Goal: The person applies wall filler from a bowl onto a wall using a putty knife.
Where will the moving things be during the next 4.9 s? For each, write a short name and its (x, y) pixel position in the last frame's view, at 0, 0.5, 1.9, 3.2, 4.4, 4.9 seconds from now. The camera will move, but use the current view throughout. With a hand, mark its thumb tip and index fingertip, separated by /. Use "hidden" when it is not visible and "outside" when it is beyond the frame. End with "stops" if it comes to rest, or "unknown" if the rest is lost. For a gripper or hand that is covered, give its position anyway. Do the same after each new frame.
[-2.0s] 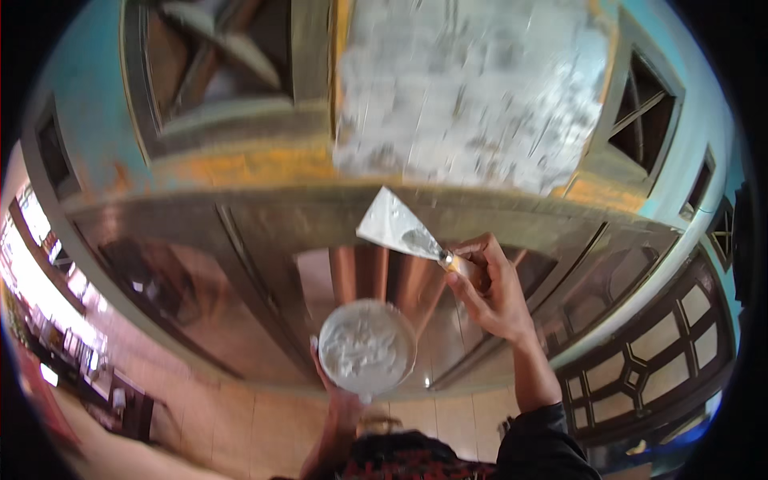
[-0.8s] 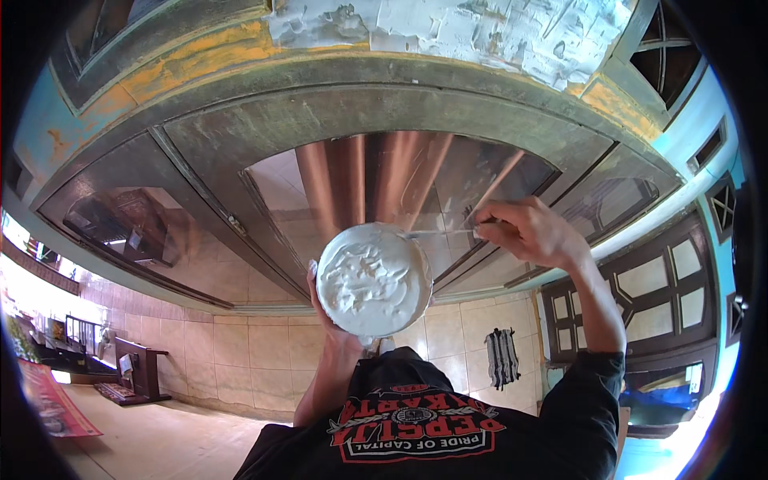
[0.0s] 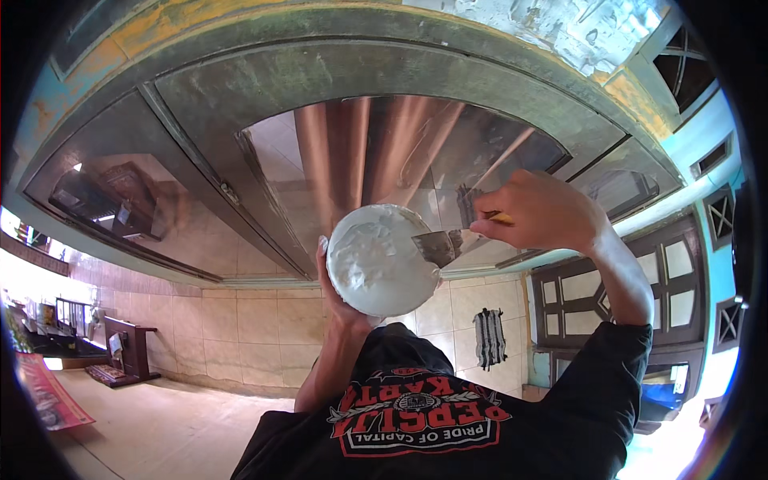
putty knife with yellow wooden handle: (461, 238) (456, 229) (425, 237) hidden hidden hidden
round bowl of white wall filler: (383, 262) (380, 251) (373, 235) (357, 232) (341, 238) (342, 237)
left hand: (316, 245)/(365, 223) (315, 241)/(360, 218) (305, 225)/(351, 202) (295, 233)/(336, 203) (279, 227)/(321, 195) (279, 237)/(322, 205)
right hand: (481, 229)/(502, 221) (480, 236)/(486, 239) (458, 245)/(450, 247) unknown

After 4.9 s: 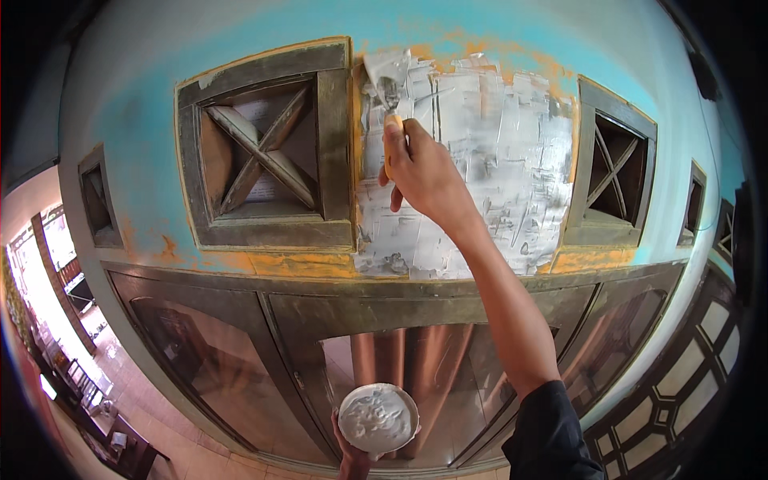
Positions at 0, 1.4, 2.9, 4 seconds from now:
putty knife with yellow wooden handle: (390, 102) (406, 133) (446, 151) (402, 131)
left hand: (331, 413)/(364, 397) (307, 447)/(335, 441) (325, 416)/(351, 405) (318, 418)/(352, 402)
right hand: (394, 125)/(396, 154) (413, 156)/(412, 182) (452, 178)/(450, 201) (404, 156)/(407, 183)

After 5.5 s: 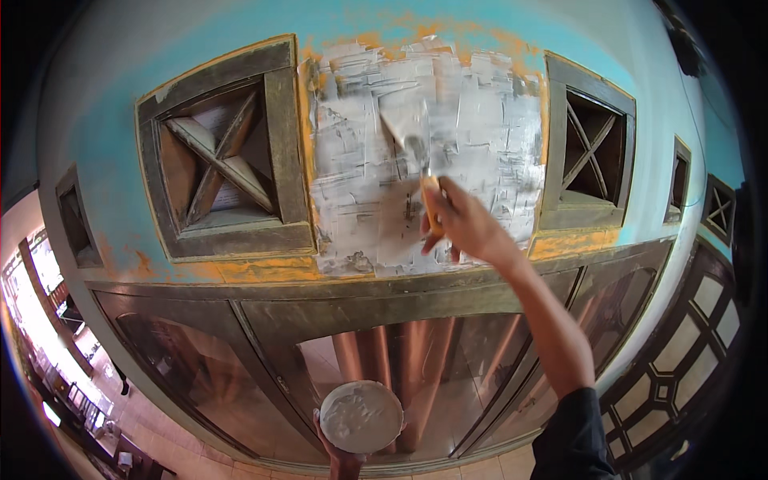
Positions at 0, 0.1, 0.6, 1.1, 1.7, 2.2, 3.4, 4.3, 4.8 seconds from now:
putty knife with yellow wooden handle: (422, 161) (416, 216) (411, 233) (389, 223) (392, 140) (382, 115) (457, 398) (445, 403) (454, 375)
round bowl of white wall filler: (360, 418) (361, 418) (362, 421) (361, 421) (358, 418) (358, 421) (382, 419) (383, 423) (389, 422)
left hand: (313, 416)/(343, 398) (312, 429)/(338, 402) (317, 442)/(337, 408) (314, 418)/(344, 400) (308, 416)/(337, 399) (340, 444)/(325, 415) (329, 414)/(362, 396) (331, 421)/(363, 402) (335, 419)/(366, 401)
right hand: (429, 189)/(427, 203) (425, 243)/(423, 254) (420, 257)/(423, 275) (392, 245)/(392, 263) (391, 175)/(394, 196) (384, 149)/(380, 178) (480, 397)/(475, 384) (466, 403)/(451, 390) (477, 382)/(467, 366)

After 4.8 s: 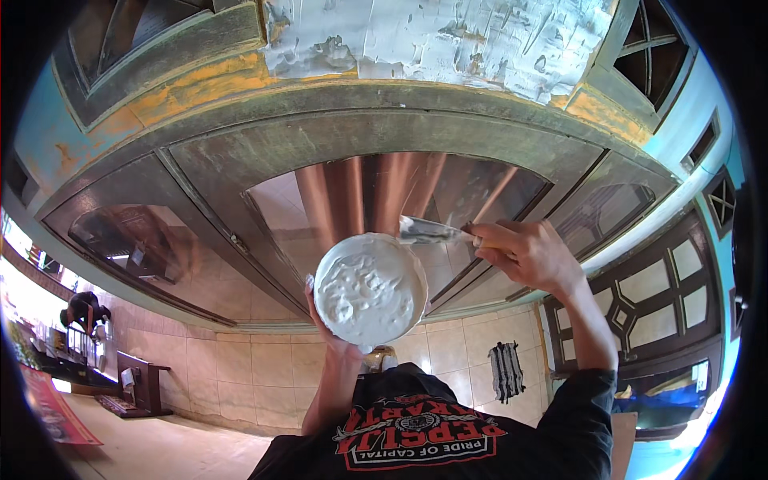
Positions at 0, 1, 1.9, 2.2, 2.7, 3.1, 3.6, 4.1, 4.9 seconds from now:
putty knife with yellow wooden handle: (456, 235) (438, 286) (424, 275) (431, 266) (424, 264) (425, 263) (438, 263) (443, 233) hidden
round bowl of white wall filler: (370, 289) (371, 288) (363, 278) (361, 276) (359, 276) (363, 270) (360, 268) (347, 271) (327, 287)
left hand: (303, 288)/(341, 260) (310, 284)/(347, 259) (304, 276)/(341, 252) (303, 271)/(342, 248) (296, 274)/(334, 250) (300, 265)/(336, 243) (299, 260)/(340, 239) (287, 273)/(324, 244) (268, 291)/(298, 264)
right hand: (484, 251)/(475, 227) (457, 288)/(451, 279) (437, 296)/(433, 275) (433, 288)/(430, 276) (455, 275)/(423, 269) (461, 269)/(429, 268) (467, 276)/(443, 290) (488, 252)/(448, 252) unknown

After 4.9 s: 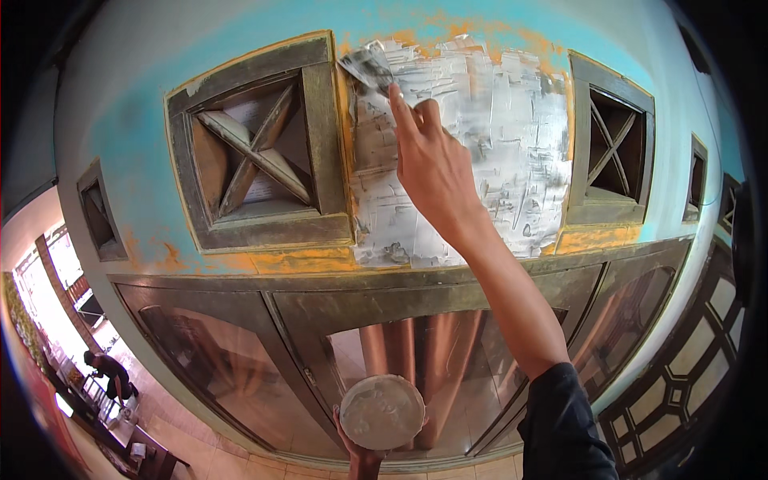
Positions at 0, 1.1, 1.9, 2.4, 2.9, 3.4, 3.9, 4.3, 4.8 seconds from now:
putty knife with yellow wooden handle: (388, 88) (399, 120) (398, 97) (387, 95) (389, 123) (414, 241) (406, 261) (421, 192) (451, 185)
round bowl of white wall filler: (382, 413) (372, 415) (384, 411) (378, 414) (369, 419) (362, 420) (361, 422) (369, 417) (376, 414)
left hand: (332, 411)/(359, 394) (325, 418)/(345, 400) (328, 411)/(358, 395) (328, 415)/(355, 399) (321, 420)/(349, 402) (314, 426)/(342, 402) (327, 434)/(339, 404) (320, 417)/(347, 398) (329, 412)/(354, 394)
right hand: (409, 146)/(400, 93) (412, 146)/(409, 170) (406, 134)/(416, 151) (398, 126)/(411, 142) (394, 162)/(408, 174) (414, 274)/(423, 269) (410, 285)/(420, 278) (425, 229)/(432, 233) (460, 223)/(463, 231)

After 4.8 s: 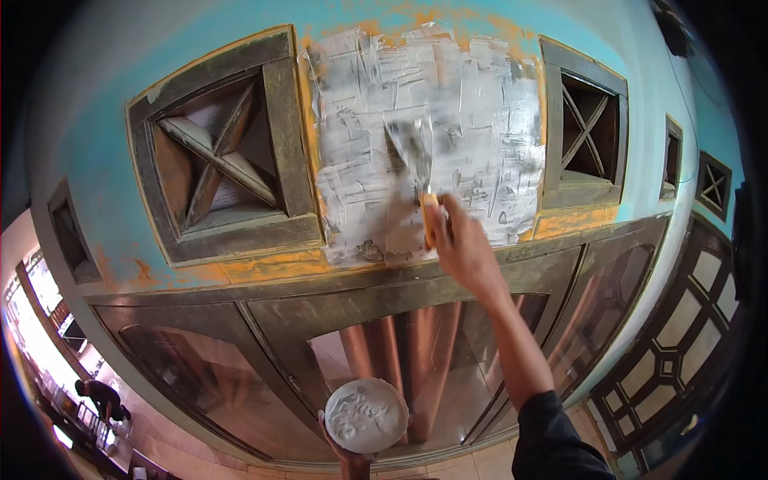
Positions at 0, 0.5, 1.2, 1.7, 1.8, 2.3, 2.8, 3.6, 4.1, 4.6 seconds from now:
putty knife with yellow wooden handle: (422, 178) (475, 111) (500, 163) (466, 106) (453, 143) (469, 124) (450, 346) (469, 380) (457, 371) (456, 384)
round bowl of white wall filler: (366, 416) (368, 413) (382, 409) (385, 405) (387, 404) (381, 410) (387, 415) (398, 417) stops
left hand: (318, 419)/(341, 398) (321, 419)/(338, 398) (361, 441)/(356, 402) (337, 405)/(364, 386) (336, 408)/(361, 388) (333, 414)/(360, 392) (339, 415)/(369, 395) (347, 416)/(377, 396) stops
right hand: (434, 216)/(437, 224) (481, 146)/(479, 168) (511, 195)/(509, 208) (481, 136)/(479, 161) (466, 172)/(467, 191) (481, 157)/(481, 180) (462, 365)/(465, 356) (494, 373)/(477, 365) (482, 376)/(476, 359) (482, 373)/(461, 369)

